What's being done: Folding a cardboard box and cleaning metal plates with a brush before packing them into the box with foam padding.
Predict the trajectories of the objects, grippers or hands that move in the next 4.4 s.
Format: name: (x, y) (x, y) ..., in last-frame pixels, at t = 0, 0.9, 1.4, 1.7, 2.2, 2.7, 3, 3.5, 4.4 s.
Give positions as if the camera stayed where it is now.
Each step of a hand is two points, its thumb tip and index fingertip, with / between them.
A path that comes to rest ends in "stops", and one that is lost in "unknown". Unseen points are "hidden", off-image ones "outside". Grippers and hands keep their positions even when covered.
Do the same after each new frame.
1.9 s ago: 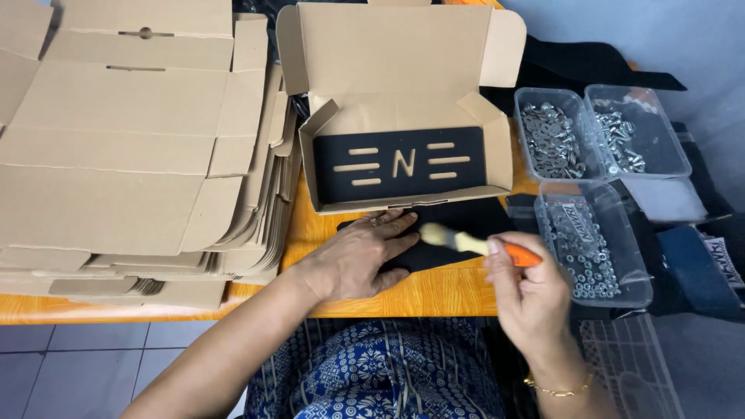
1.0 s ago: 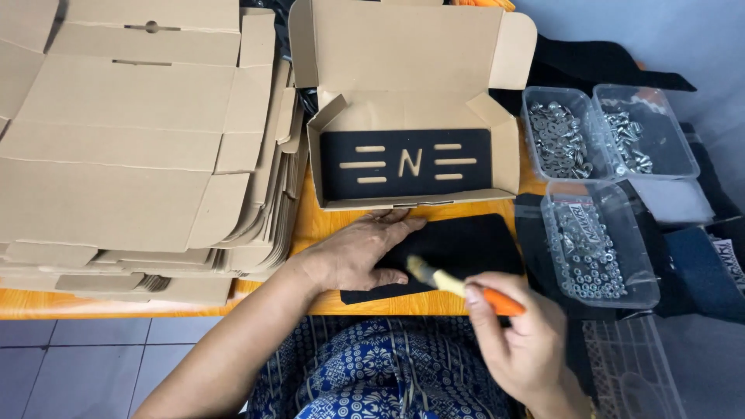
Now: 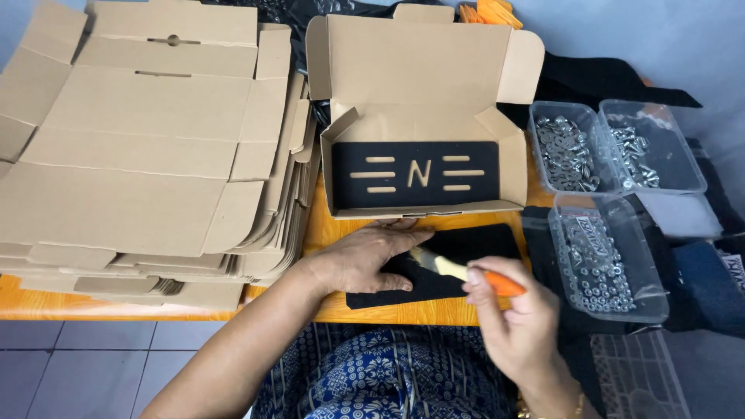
paintbrush with orange and cream handle: (463, 272) (522, 277) (528, 271) (514, 265) (500, 264) (497, 269) (430, 322) (441, 310) (422, 331)
left hand: (409, 290)/(434, 233) (410, 288)/(434, 236) (410, 287)/(434, 235) (417, 278)/(434, 243) (420, 243)/(431, 240) (420, 242)/(432, 233) (418, 243)/(430, 234) (419, 244)/(430, 236) (422, 251)/(431, 237)
right hand: (476, 282)/(474, 264) (531, 285)/(539, 275) (535, 276)/(547, 270) (517, 269)/(525, 267) (501, 277)/(509, 265) (496, 279)/(504, 269) (438, 340)/(433, 325) (452, 331)/(448, 314) (436, 350)/(431, 337)

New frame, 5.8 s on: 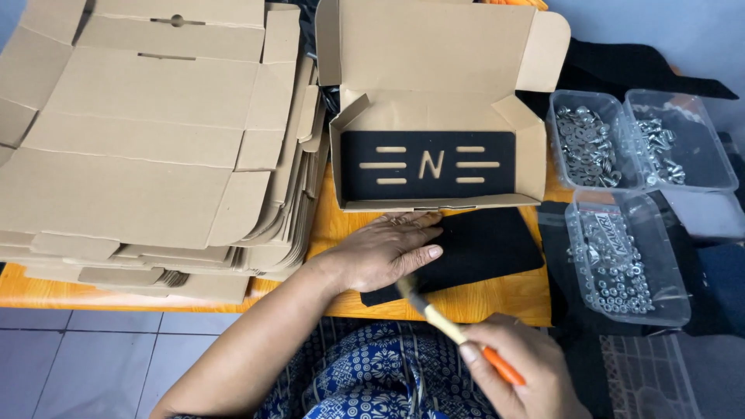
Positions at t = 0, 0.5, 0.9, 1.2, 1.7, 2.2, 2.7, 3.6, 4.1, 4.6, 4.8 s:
paintbrush with orange and cream handle: (454, 332) (460, 338) (477, 296) (504, 260) (492, 263) (539, 260) (575, 272) (639, 312) (568, 241) (577, 235) (511, 260)
black rectangular foam sheet: (449, 254) (449, 253) (450, 254) (448, 254) (439, 280) (430, 299) (445, 282) (462, 250) (447, 242) stops
left hand: (438, 253)/(442, 232) (437, 255)/(441, 231) (437, 251)/(444, 230) (428, 230)/(439, 221) (428, 230)/(432, 222) (436, 268)/(440, 239) (431, 261)/(424, 251) (452, 303)/(443, 286) (439, 289)/(419, 268) (439, 272)/(415, 263) (437, 262)/(416, 261)
right hand: (465, 352)/(462, 336) (472, 358)/(469, 346) (484, 328)/(489, 316) (505, 276)/(511, 264) (499, 274)/(501, 263) (546, 268)/(549, 257) (592, 276)/(594, 265) (667, 332)/(655, 310) (573, 244)/(582, 243) (579, 233)/(586, 231) (522, 270)/(523, 258)

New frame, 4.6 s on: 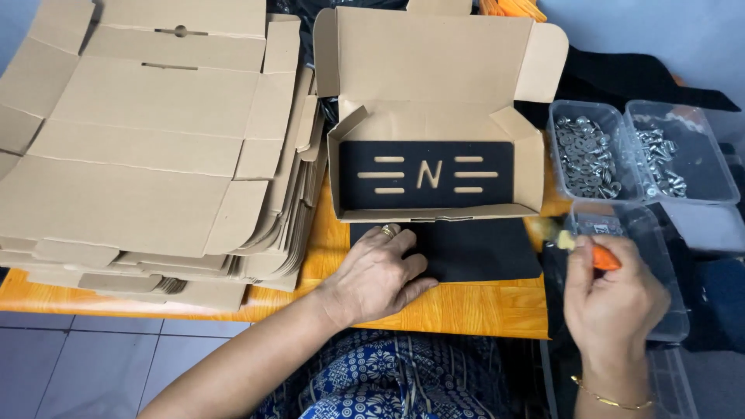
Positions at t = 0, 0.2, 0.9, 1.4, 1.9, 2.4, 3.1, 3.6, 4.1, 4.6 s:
paintbrush with orange and cream handle: (575, 244) (507, 270) (496, 260) (507, 284) (529, 281) (403, 345) (455, 271) (416, 284) (411, 319) (407, 344)
left hand: (436, 280)/(413, 271) (434, 271)/(414, 269) (425, 268)/(415, 262) (424, 269)/(415, 257) (422, 268)/(414, 257) (405, 238)/(422, 229) (398, 232)/(419, 221) (403, 235)/(417, 221) (397, 233)/(414, 221) (395, 235)/(418, 231)
right hand: (577, 242)/(584, 241) (519, 280)/(520, 268) (514, 273)/(515, 261) (525, 294)/(527, 284) (541, 285)/(549, 281) (428, 354)/(423, 340) (447, 291)/(451, 285) (413, 306)/(416, 295) (417, 327)/(412, 314) (419, 357)/(419, 334)

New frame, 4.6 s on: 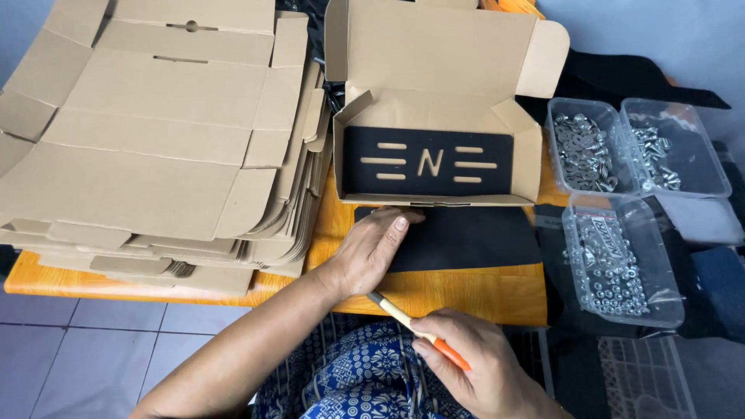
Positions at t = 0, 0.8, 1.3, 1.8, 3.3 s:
paintbrush with orange and cream handle: (412, 325) (437, 293) (487, 276) (552, 260) (453, 285)
left hand: (402, 219)/(423, 220) (426, 282)/(422, 220) (430, 278)/(423, 226) (427, 251)/(424, 222) (415, 235)/(423, 226)
right hand: (424, 337)/(424, 315) (448, 313)/(449, 295) (491, 302)/(496, 289) (550, 278)/(558, 269) (452, 307)/(455, 298)

